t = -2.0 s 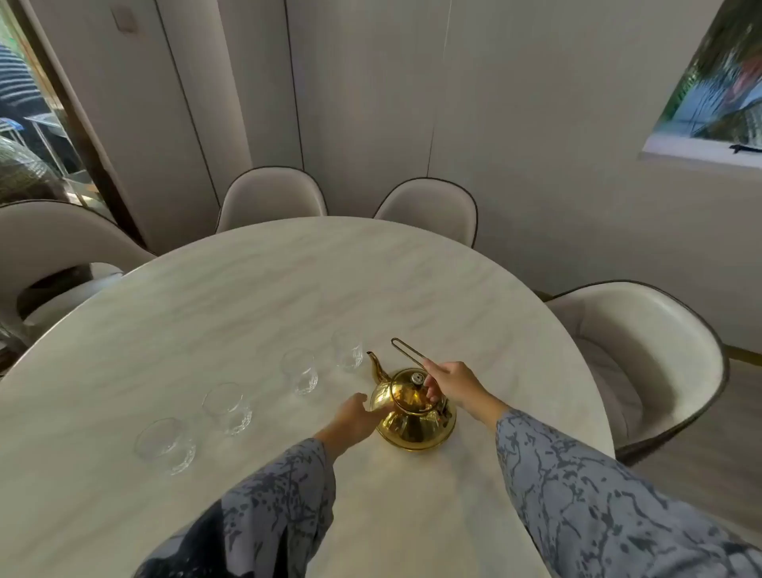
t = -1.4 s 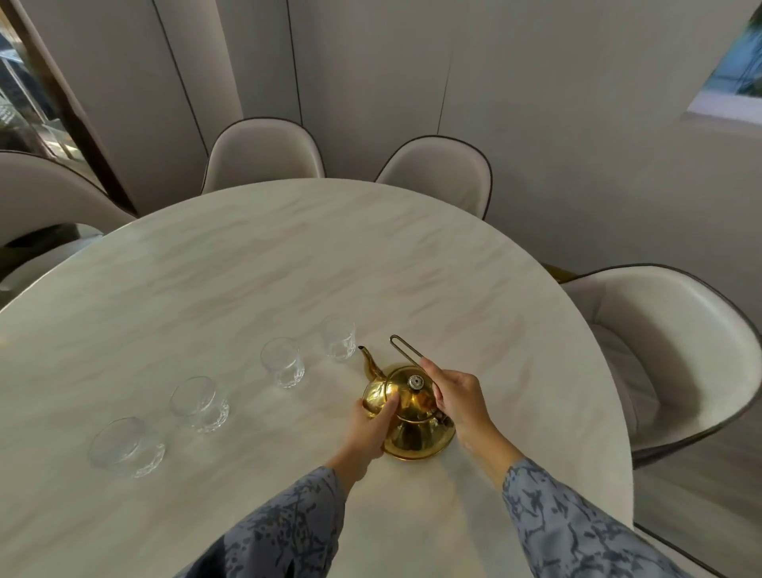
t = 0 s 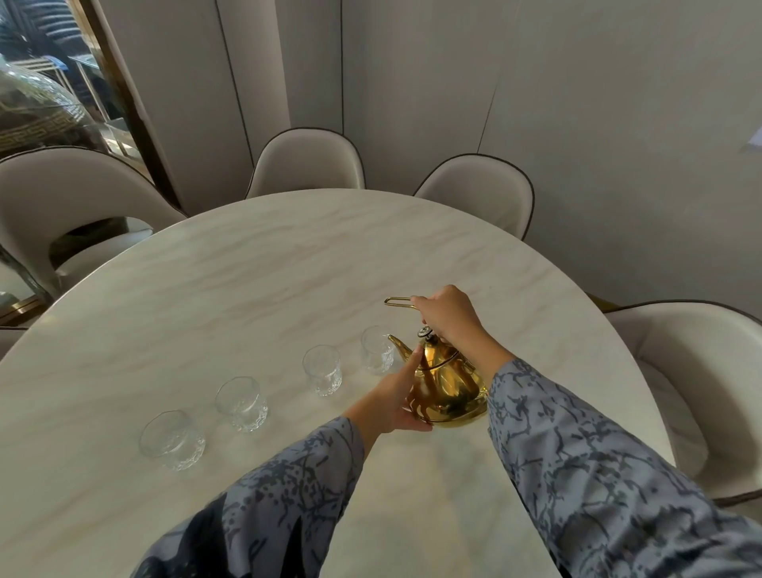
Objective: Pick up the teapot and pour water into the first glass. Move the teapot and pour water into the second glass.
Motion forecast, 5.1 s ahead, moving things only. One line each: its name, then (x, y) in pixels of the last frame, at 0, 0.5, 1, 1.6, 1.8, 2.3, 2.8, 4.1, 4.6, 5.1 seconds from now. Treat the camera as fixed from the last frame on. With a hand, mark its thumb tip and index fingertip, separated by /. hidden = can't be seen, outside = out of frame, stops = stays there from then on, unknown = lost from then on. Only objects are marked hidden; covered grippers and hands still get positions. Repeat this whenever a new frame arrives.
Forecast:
gold metal teapot: (443, 381) (449, 378) (456, 377) (460, 376) (461, 376) (454, 377) (439, 386) (378, 410) (379, 405) (381, 401)
left hand: (427, 346)/(426, 378) (435, 338)/(433, 374) (438, 338)/(438, 374) (441, 335)/(438, 373) (442, 335)/(439, 371) (437, 335)/(434, 372) (421, 345)/(414, 376) (360, 372)/(369, 401) (364, 363)/(371, 395) (363, 362)/(369, 392)
right hand: (415, 296)/(425, 318) (418, 288)/(427, 306) (421, 285)/(431, 297) (424, 283)/(432, 295) (423, 282)/(431, 295) (420, 286)/(428, 299) (426, 300)/(437, 330) (340, 316)/(353, 334) (341, 306)/(348, 322) (338, 304)/(346, 313)

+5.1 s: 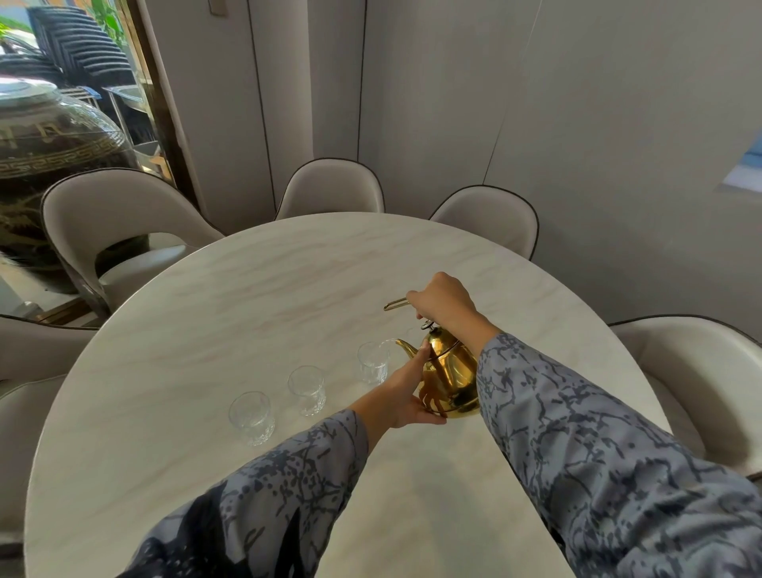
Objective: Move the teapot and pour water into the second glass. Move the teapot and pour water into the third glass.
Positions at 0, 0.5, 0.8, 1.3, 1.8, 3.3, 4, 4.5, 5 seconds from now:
gold metal teapot: (448, 374) (451, 371) (451, 370) (440, 383) (429, 388) (365, 408) (369, 399) stops
left hand: (433, 343)/(428, 373) (437, 338)/(429, 367) (436, 337)/(430, 367) (428, 348)/(422, 377) (416, 354)/(409, 382) (350, 374)/(353, 401) (354, 363)/(354, 393) stops
right hand: (414, 295)/(424, 302) (417, 291)/(425, 295) (417, 291)/(424, 298) (413, 306)/(419, 318) (415, 311)/(424, 335) (322, 328)/(337, 336) (323, 320)/(332, 328) (324, 319)/(333, 326) (321, 325)/(330, 328)

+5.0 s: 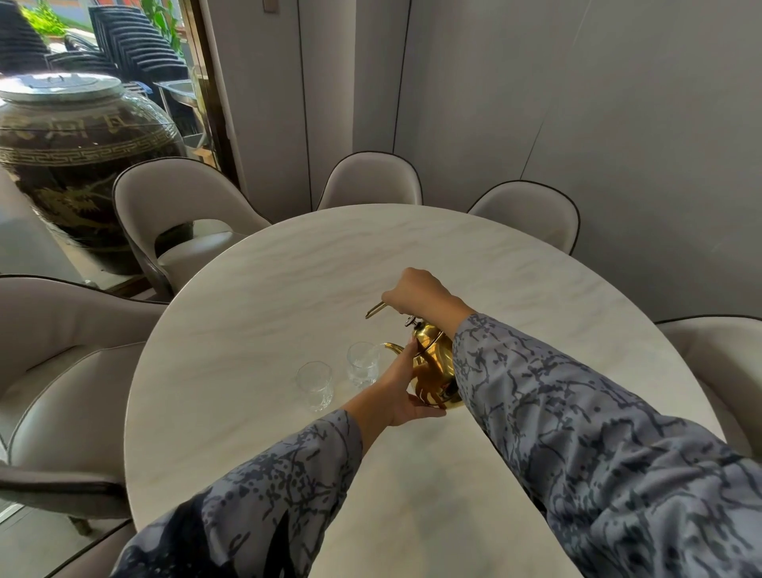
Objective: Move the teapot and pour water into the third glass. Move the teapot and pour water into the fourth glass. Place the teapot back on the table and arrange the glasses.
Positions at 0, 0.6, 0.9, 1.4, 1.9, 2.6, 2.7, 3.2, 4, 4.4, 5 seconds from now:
gold metal teapot: (437, 367) (427, 380) (420, 380) (388, 388) (372, 397) (375, 389) (376, 388) (383, 385) (386, 385) (380, 392) (385, 412)
left hand: (423, 336)/(420, 367) (412, 347)/(409, 376) (404, 348)/(404, 376) (373, 356)/(367, 384) (355, 367)/(353, 392) (357, 357)/(358, 390) (358, 357)/(359, 388) (363, 355)/(363, 387) (367, 356)/(367, 386) (362, 361)/(362, 390) (369, 381)/(354, 408)
right hand: (392, 298)/(402, 301) (392, 308)/(406, 317) (393, 305)/(408, 319) (351, 312)/(371, 326) (326, 328)/(345, 332) (323, 321)/(337, 325) (324, 320)/(338, 325) (329, 316)/(343, 324) (333, 317)/(345, 326) (332, 323)/(346, 332) (364, 336)/(381, 360)

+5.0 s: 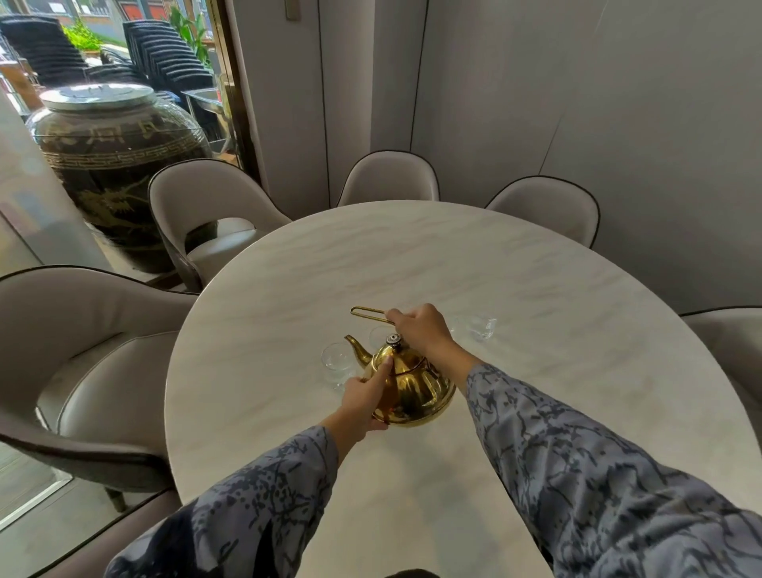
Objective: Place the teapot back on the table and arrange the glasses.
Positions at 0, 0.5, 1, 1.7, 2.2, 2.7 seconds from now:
gold metal teapot: (407, 384) (471, 384) (555, 384) (580, 357) (572, 354) (576, 353)
left hand: (392, 355)/(377, 383) (462, 374)/(421, 379) (542, 377)/(515, 375) (576, 359)/(533, 351) (557, 362)/(529, 354) (504, 373)/(490, 366)
right hand: (387, 312)/(403, 333) (483, 323)/(496, 351) (578, 332)/(587, 361) (600, 325)/(605, 340) (589, 318)/(591, 337) (577, 329)/(599, 318)

